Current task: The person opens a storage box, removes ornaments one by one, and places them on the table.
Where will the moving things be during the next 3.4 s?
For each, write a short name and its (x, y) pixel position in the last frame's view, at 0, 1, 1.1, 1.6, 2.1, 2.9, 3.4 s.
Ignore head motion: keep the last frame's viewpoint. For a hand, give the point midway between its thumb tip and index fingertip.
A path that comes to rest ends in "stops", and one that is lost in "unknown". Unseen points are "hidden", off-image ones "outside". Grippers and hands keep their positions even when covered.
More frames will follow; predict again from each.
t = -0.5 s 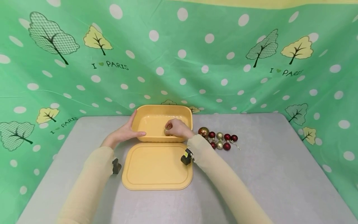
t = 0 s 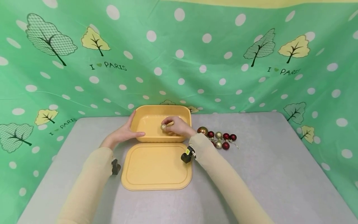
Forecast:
small gold glitter ball ornament: (164, 127) (168, 124) (170, 124) (181, 127) (199, 133) (224, 139) (234, 144)
right hand: (160, 128) (164, 124) (166, 124) (177, 128) (195, 133) (221, 139) (232, 145)

